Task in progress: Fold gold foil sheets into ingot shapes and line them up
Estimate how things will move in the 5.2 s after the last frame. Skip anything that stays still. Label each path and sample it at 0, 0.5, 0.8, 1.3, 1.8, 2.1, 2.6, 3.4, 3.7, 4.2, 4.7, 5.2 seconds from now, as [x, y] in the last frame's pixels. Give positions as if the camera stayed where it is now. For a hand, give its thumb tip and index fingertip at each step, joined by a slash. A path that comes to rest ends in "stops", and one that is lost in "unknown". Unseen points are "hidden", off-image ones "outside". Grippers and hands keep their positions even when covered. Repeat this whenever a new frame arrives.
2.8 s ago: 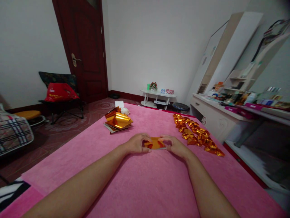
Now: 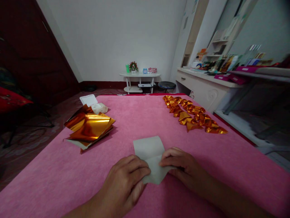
left hand: [145, 179]/[155, 174] [146, 170]/[143, 183] [142, 170]/[137, 180] [139, 168]/[136, 178] [139, 170]/[136, 177] [138, 169]/[135, 169] [146, 175]/[163, 170] [147, 177]/[162, 175] [144, 181]/[157, 183] [149, 178]/[150, 181] [159, 173]/[147, 173] [147, 175]/[148, 172]
right hand: [165, 169]/[158, 167] [167, 165]/[170, 169] [167, 163]/[173, 170] [171, 163]/[171, 168] [170, 163]/[171, 167] [170, 163]/[172, 167] [170, 163]/[172, 167] [171, 162]/[165, 160] [171, 163]/[164, 167] [160, 168]/[163, 165] [174, 165]/[169, 165] [143, 211]/[142, 166]

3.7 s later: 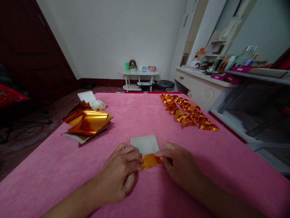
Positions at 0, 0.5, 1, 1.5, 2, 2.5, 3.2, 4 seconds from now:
gold foil sheet with white backing: [146, 152] [145, 152] [147, 151] [147, 150] [146, 152] [144, 154] [146, 136] [145, 134]
left hand: [137, 171]/[150, 173] [143, 169]/[143, 171] [152, 165]/[141, 164] [142, 166]/[143, 164] [151, 164]/[142, 164] [139, 171]/[141, 164] [138, 146]/[138, 133] [133, 132]/[136, 141]
right hand: [164, 156]/[157, 159] [154, 160]/[156, 158] [167, 158]/[162, 158] [136, 197]/[136, 157] [160, 215]/[160, 164] [162, 197]/[157, 165] [150, 141]/[156, 122] [152, 139]/[156, 148]

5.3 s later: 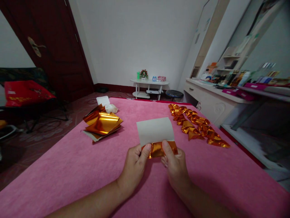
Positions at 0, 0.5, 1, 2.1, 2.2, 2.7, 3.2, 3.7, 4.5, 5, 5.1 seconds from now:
gold foil sheet with white backing: [157, 137] [149, 135] [149, 139] [151, 149] [152, 150] [152, 150] [152, 151] [151, 154] [151, 159] stops
left hand: [154, 146]/[162, 148] [143, 139]/[149, 144] [148, 143]/[148, 154] [140, 149]/[144, 142] [139, 152]/[146, 153] [138, 159]/[149, 156] [138, 155]/[152, 150] [142, 139]/[145, 124] [147, 152]/[148, 147] [144, 154]/[149, 150] [143, 153]/[148, 151]
right hand: [163, 143]/[165, 157] [158, 147]/[159, 159] [157, 152]/[157, 166] [159, 151]/[159, 138] [160, 151]/[160, 136] [162, 150]/[159, 144] [162, 149]/[158, 145] [160, 151]/[155, 145] [156, 151]/[156, 144] [158, 152]/[154, 149] [159, 152]/[154, 150]

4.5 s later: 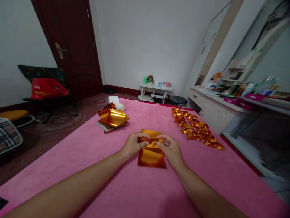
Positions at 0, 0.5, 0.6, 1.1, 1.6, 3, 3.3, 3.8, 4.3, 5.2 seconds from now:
left hand: [150, 143]/[151, 140] [147, 145]/[151, 143] [146, 145]/[150, 143] [145, 145]/[150, 145] [146, 144]/[142, 129] [143, 142]/[149, 144] [144, 142]/[147, 144] [147, 145]/[148, 147] [146, 150]/[147, 147] [149, 151]/[152, 143]
right hand: [158, 143]/[158, 138] [159, 145]/[155, 142] [159, 145]/[155, 143] [162, 146]/[157, 146] [160, 141]/[160, 135] [161, 145]/[157, 141] [163, 146]/[157, 144] [163, 148]/[157, 147] [163, 148]/[158, 143] [160, 150]/[160, 134]

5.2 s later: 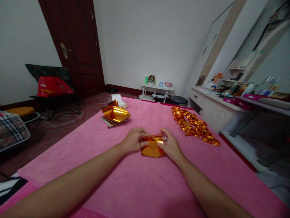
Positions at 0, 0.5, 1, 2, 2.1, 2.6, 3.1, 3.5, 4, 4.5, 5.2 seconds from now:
gold foil sheet with white backing: [153, 146] [156, 147] [158, 148] [155, 140] [155, 140] [154, 140] [154, 138] [153, 140] [157, 141] stops
left hand: [149, 144]/[152, 136] [155, 143]/[156, 138] [158, 143]/[160, 131] [152, 138]/[152, 132] [152, 139]/[152, 132] [152, 134]/[154, 133] [151, 132]/[154, 133] [152, 134]/[154, 134] [154, 136]/[156, 136] stops
right hand: [160, 144]/[160, 129] [160, 137]/[161, 130] [160, 137]/[162, 129] [161, 138]/[160, 132] [160, 138]/[160, 132] [161, 135]/[160, 133] [162, 134]/[160, 132] [157, 140]/[155, 135] [158, 137]/[157, 135] [161, 136]/[160, 135] [168, 132]/[164, 132]

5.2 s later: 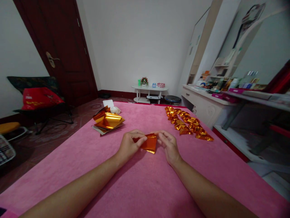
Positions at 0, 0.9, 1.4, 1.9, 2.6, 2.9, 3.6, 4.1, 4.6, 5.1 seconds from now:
left hand: [147, 137]/[149, 140] [147, 138]/[148, 141] [145, 137]/[147, 140] [146, 138]/[147, 141] [146, 137]/[148, 142] [146, 137]/[148, 142] [143, 136]/[146, 139] [141, 135]/[142, 137] stops
right hand: [160, 133]/[156, 134] [154, 138]/[155, 138] [153, 139]/[157, 135] [154, 137]/[157, 136] [154, 137]/[153, 136] [154, 137]/[153, 136] [161, 134]/[160, 135] [162, 133]/[161, 133] [161, 133]/[160, 134] [160, 134]/[159, 134]

